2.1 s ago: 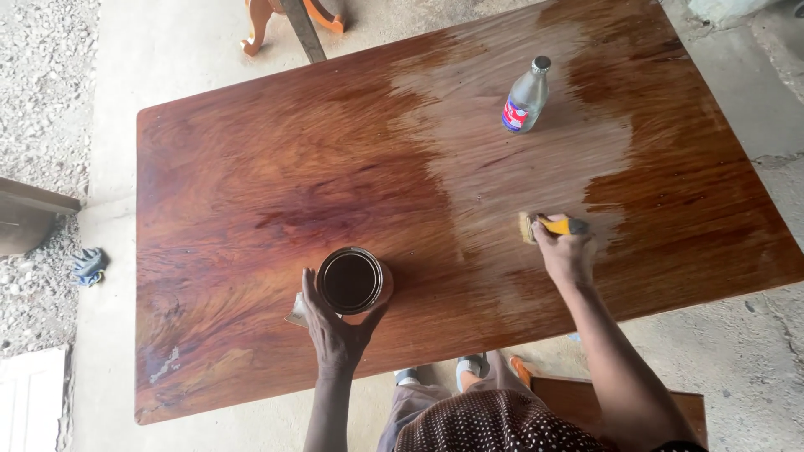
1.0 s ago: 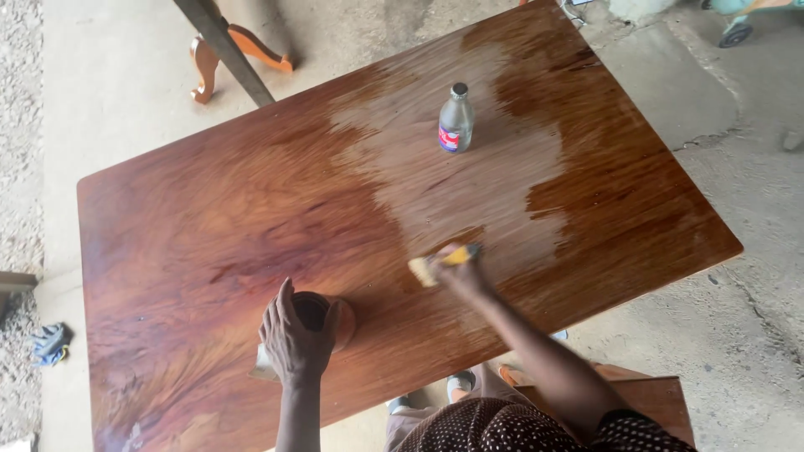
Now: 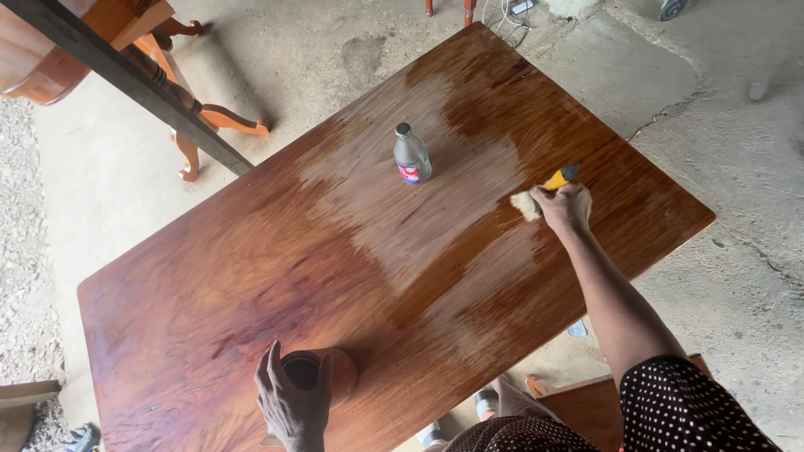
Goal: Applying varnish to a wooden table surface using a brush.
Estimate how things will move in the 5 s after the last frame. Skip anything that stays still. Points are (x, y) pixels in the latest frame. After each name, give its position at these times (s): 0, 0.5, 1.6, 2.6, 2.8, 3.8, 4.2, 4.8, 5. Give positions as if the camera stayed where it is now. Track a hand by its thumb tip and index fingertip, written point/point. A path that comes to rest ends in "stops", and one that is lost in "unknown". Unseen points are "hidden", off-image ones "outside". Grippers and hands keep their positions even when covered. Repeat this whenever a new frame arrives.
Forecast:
yellow-handled paintbrush: (546, 190) (479, 233) (529, 228) (532, 280) (599, 237) (515, 263) (518, 248) (471, 287) (533, 238)
right hand: (531, 190)/(539, 198) (471, 229)/(478, 229) (527, 222)/(528, 232) (528, 270)/(537, 272) (580, 234)/(588, 241) (510, 262)/(515, 266) (506, 244)/(514, 242) (460, 290)/(463, 285) (517, 237)/(526, 236)

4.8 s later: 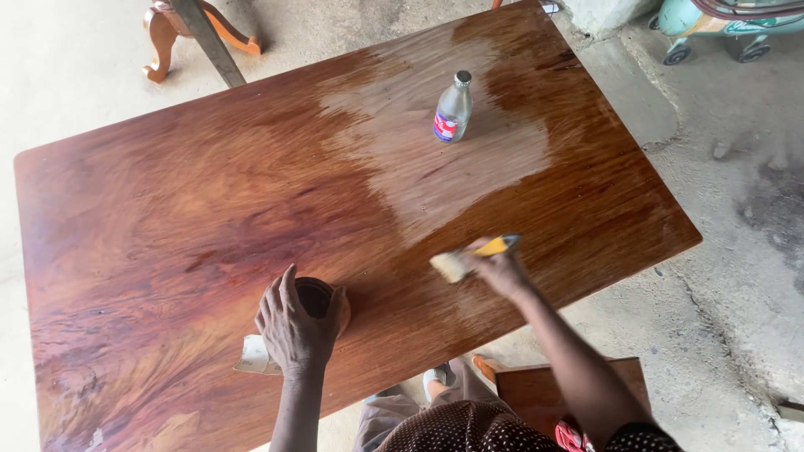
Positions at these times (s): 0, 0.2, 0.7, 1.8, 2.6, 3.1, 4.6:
yellow-handled paintbrush: (475, 255) (542, 221) (430, 285) (449, 252) (463, 302) (529, 278) (516, 268)
right hand: (465, 255)/(466, 252) (528, 217)/(535, 219) (418, 286)/(420, 289) (439, 247)/(441, 254) (464, 293)/(464, 292) (516, 272)/(523, 276) (498, 262)/(508, 269)

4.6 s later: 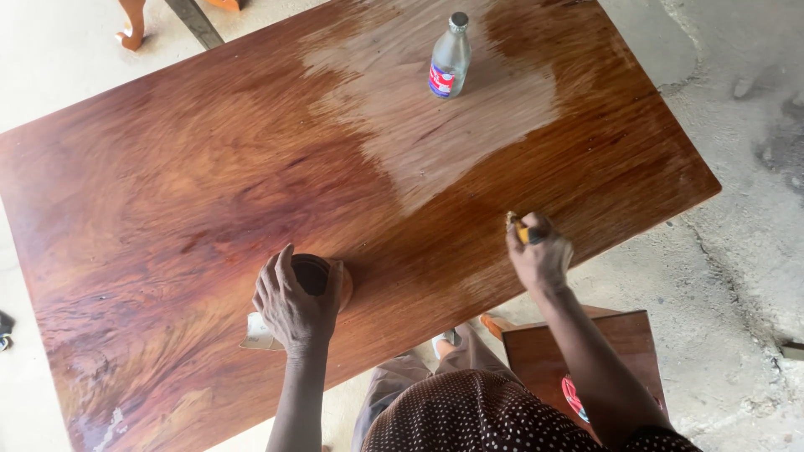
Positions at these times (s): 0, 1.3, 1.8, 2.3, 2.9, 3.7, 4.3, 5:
yellow-handled paintbrush: (523, 231) (523, 294) (522, 302) (564, 283) (477, 294) (479, 291) (524, 264) (615, 202)
right hand: (503, 226)/(514, 232) (509, 292)/(510, 296) (520, 295)/(523, 298) (547, 278)/(550, 280) (462, 298)/(466, 293) (485, 286)/(491, 288) (516, 262)/(522, 265) (604, 198)/(610, 206)

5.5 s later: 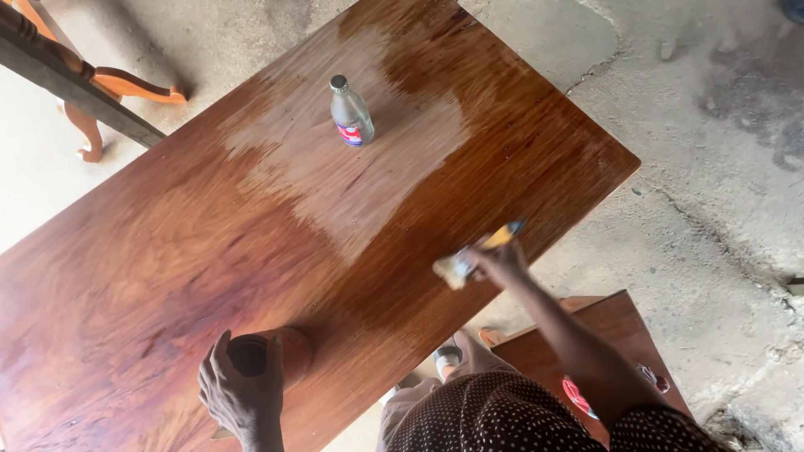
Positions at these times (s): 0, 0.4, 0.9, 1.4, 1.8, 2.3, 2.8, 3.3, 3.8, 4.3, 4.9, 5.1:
yellow-handled paintbrush: (479, 254) (444, 289) (550, 239) (483, 310) (579, 212) (500, 236) (477, 191) (491, 146) (361, 257) (399, 201) (410, 213) (375, 236)
left hand: (279, 338)/(224, 331) (281, 337)/(225, 332) (272, 339)/(219, 331) (268, 336)/(221, 335) (262, 335)/(218, 332) unknown
right hand: (467, 248)/(470, 252) (446, 271)/(450, 277) (534, 236)/(535, 242) (471, 310)/(477, 303) (575, 205)/(583, 210) (489, 232)/(486, 233) (479, 180)/(479, 189) (482, 140)/(489, 140) (361, 255)/(361, 248) (388, 199)/(391, 196) (396, 217)/(399, 216) (362, 238)/(371, 233)

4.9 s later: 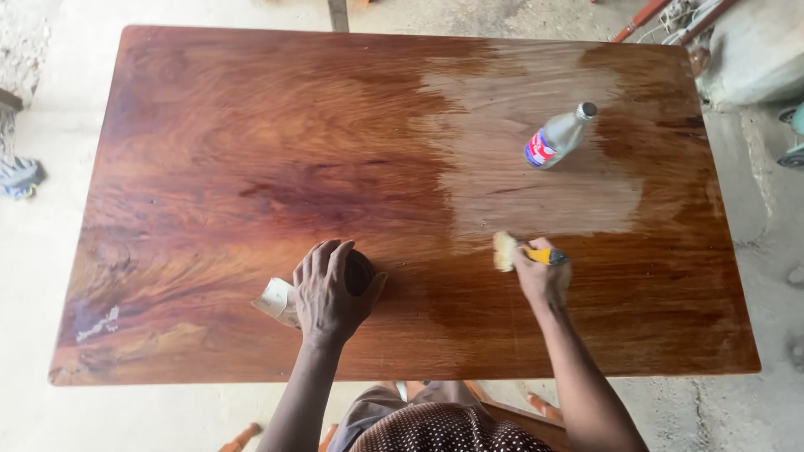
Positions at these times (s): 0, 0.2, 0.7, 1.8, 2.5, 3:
yellow-handled paintbrush: (530, 254) (493, 251) (540, 238) (446, 238) (461, 251) (616, 289)
right hand: (515, 247)/(518, 248) (481, 244)/(491, 246) (525, 234)/(530, 239) (452, 232)/(454, 245) (452, 245)/(461, 249) (598, 275)/(605, 280)

